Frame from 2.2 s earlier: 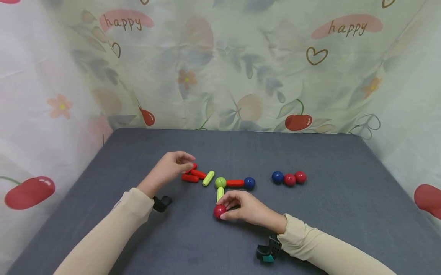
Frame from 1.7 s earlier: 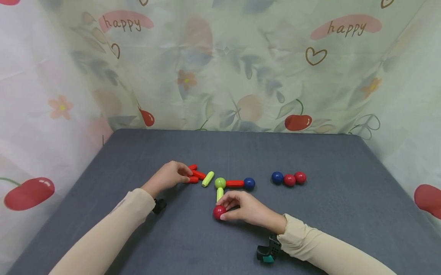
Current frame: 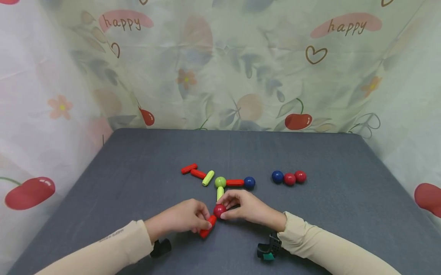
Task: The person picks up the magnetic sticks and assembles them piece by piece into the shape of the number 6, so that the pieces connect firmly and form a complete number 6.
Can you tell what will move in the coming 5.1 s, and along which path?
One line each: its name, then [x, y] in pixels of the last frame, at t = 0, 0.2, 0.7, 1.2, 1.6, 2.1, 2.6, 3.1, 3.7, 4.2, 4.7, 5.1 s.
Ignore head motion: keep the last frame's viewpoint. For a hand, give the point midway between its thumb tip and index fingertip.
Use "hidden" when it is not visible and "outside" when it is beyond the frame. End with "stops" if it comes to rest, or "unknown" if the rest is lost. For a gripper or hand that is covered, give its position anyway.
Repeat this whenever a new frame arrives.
red magnetic stick: [208, 226] [212, 233] [218, 233] [219, 229] stops
left hand: [211, 222] [214, 228] [221, 226] [221, 223] stops
right hand: [219, 207] [219, 207] [219, 207] [219, 207] [220, 207] [220, 207] [220, 207] [220, 207] [251, 174] [287, 156] [296, 162] [294, 171]

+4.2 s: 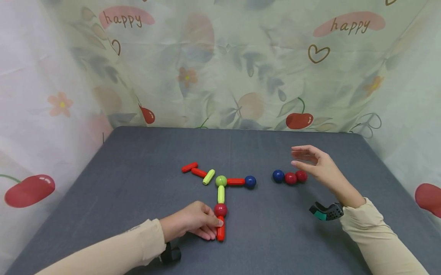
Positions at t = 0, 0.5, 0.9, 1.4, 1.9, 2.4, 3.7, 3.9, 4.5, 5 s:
red magnetic ball: [301, 176] [301, 176] [302, 176] [302, 176] [301, 173] [296, 164] [230, 228] [226, 239] [222, 249] [222, 248]
right hand: [288, 155] [297, 161] [294, 171] [295, 174] [296, 172] [291, 163] [228, 224] [225, 233] [221, 243] unknown

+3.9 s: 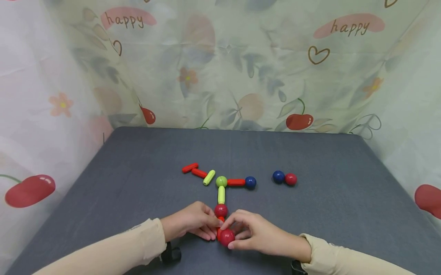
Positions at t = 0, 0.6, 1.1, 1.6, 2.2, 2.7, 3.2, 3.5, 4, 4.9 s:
red magnetic ball: [227, 238] [223, 249] stops
red magnetic stick: [190, 167] [190, 167] [190, 167] [190, 167] [190, 167] [190, 167] [190, 167] [190, 167] [191, 167] [236, 175]
left hand: [222, 221] [221, 221] [221, 221] [221, 220] [221, 221] [210, 203] [189, 161] [190, 165] [190, 168] [233, 176]
right hand: [225, 233] [222, 244] unknown

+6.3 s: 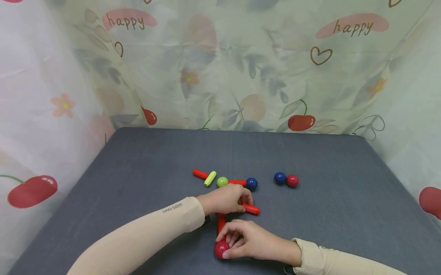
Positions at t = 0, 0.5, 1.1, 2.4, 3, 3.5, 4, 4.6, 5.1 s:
red magnetic stick: [250, 209] [249, 209] [249, 209] [248, 208] [249, 208] [242, 209] [237, 211] stops
left hand: [247, 206] [235, 184] [224, 203] stops
right hand: [221, 243] [221, 243] [221, 243] [244, 200] [244, 206] [238, 207] [234, 209] [235, 210] [241, 210]

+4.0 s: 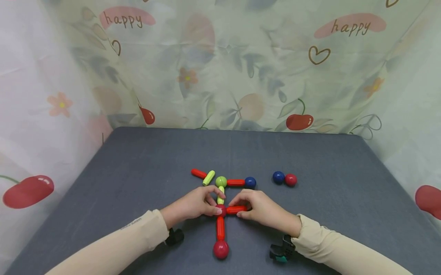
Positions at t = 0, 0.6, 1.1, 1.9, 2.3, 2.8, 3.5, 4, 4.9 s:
red magnetic stick: [198, 173] [198, 173] [198, 173] [198, 173] [198, 173] [200, 174] [199, 171] [223, 166] [250, 242]
left hand: [224, 202] [223, 202] [223, 203] [206, 165] [198, 163] [199, 173] [198, 170] [222, 170] [248, 238]

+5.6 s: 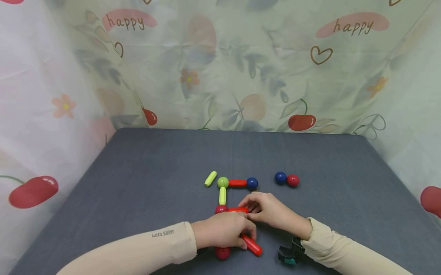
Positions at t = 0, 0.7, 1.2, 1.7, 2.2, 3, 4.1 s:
red magnetic stick: [252, 244] [251, 245] [251, 245] [251, 245] [251, 245] [251, 244] [241, 249]
left hand: [250, 241] [248, 229] [224, 202] [225, 207] stops
right hand: [242, 209] [243, 209] [241, 209] [241, 210] [243, 208] [244, 238] [237, 247]

